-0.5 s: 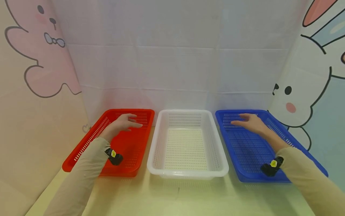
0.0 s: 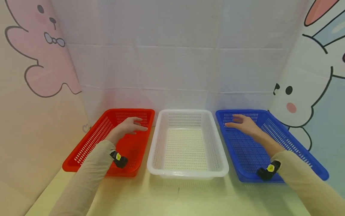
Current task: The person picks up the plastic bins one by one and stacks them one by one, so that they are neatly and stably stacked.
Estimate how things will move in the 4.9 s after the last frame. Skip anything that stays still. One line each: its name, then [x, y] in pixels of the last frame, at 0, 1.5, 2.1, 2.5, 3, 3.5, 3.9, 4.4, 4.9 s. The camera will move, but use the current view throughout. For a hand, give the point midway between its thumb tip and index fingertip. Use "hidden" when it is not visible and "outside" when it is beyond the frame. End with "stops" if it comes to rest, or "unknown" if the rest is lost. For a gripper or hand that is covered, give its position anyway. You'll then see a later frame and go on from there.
white plastic basket: [187, 145] [187, 145] [187, 145] [187, 145] [186, 144] [186, 144] [186, 141] [184, 139] [183, 134]
left hand: [143, 125] [155, 132] [157, 138] [159, 141] [156, 141] [155, 139] [154, 137] [151, 133] [149, 129]
right hand: [229, 120] [216, 129] [212, 132] [211, 138] [215, 140] [216, 138] [217, 134] [216, 130] [216, 127]

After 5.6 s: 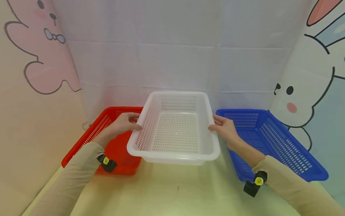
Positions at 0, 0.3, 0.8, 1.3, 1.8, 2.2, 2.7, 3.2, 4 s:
white plastic basket: [176, 128] [170, 126] [162, 121] [149, 118] [138, 118] [131, 119] [125, 120] [116, 119] [111, 121]
left hand: [141, 123] [135, 120] [127, 115] [114, 111] [103, 111] [96, 109] [90, 112] [81, 108] [76, 112]
right hand: [211, 121] [206, 119] [199, 114] [186, 113] [174, 115] [167, 116] [160, 119] [153, 120] [147, 125]

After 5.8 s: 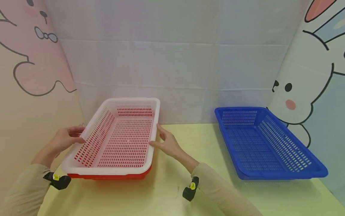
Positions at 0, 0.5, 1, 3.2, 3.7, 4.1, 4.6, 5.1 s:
white plastic basket: [119, 139] [119, 141] [120, 142] [121, 143] [124, 143] [127, 143] [130, 142] [135, 142]
red plastic basket: [109, 177] [109, 177] [109, 177] [113, 177] [117, 177] [120, 176] [123, 177] [129, 176]
left hand: [86, 135] [87, 137] [88, 138] [91, 138] [95, 138] unknown
right hand: [152, 132] [153, 134] [152, 135] [151, 140] [155, 140] [157, 140] [160, 140] [166, 139]

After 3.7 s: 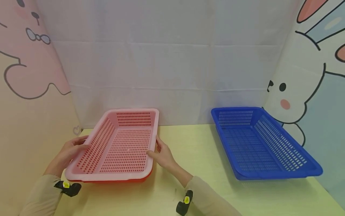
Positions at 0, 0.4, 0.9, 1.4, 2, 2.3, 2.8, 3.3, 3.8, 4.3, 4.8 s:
white plastic basket: [120, 146] [123, 146] [126, 145] [131, 145] [135, 145] [137, 144] [139, 143] [142, 144] stops
red plastic basket: [112, 181] [115, 181] [119, 181] [125, 180] [129, 179] [131, 178] [134, 178] stops
right hand: [151, 142] [154, 142] [157, 142] [163, 141] [167, 141] [168, 140] [171, 140] [173, 140] [174, 140] [180, 140] [190, 139]

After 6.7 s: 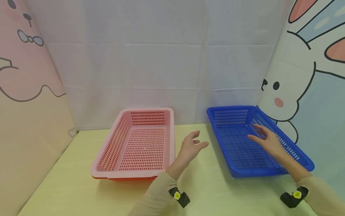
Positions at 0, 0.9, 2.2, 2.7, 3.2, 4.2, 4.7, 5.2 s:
blue plastic basket: [252, 142] [252, 142] [252, 142] [250, 140] [246, 137] [233, 130] [226, 126] [216, 124]
left hand: [203, 137] [220, 149] [225, 149] [223, 148] [219, 144] [204, 136] [192, 131] [180, 128]
right hand: [251, 130] [282, 134] [289, 144] [287, 143] [283, 138] [269, 128] [263, 124] [254, 123]

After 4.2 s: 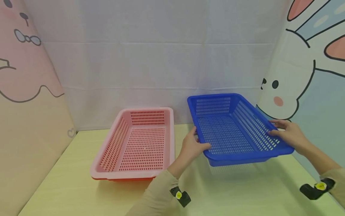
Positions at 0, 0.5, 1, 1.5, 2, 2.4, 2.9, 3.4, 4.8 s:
blue plastic basket: [233, 130] [226, 126] [216, 123] [206, 122] [191, 118] [189, 118] [176, 119] [163, 120] [155, 134]
left hand: [204, 136] [193, 131] [180, 127] [168, 126] [152, 121] [149, 121] [135, 123] [121, 125] [117, 139]
right hand: [268, 127] [263, 123] [254, 122] [244, 118] [231, 116] [229, 117] [214, 118] [200, 117] [188, 133]

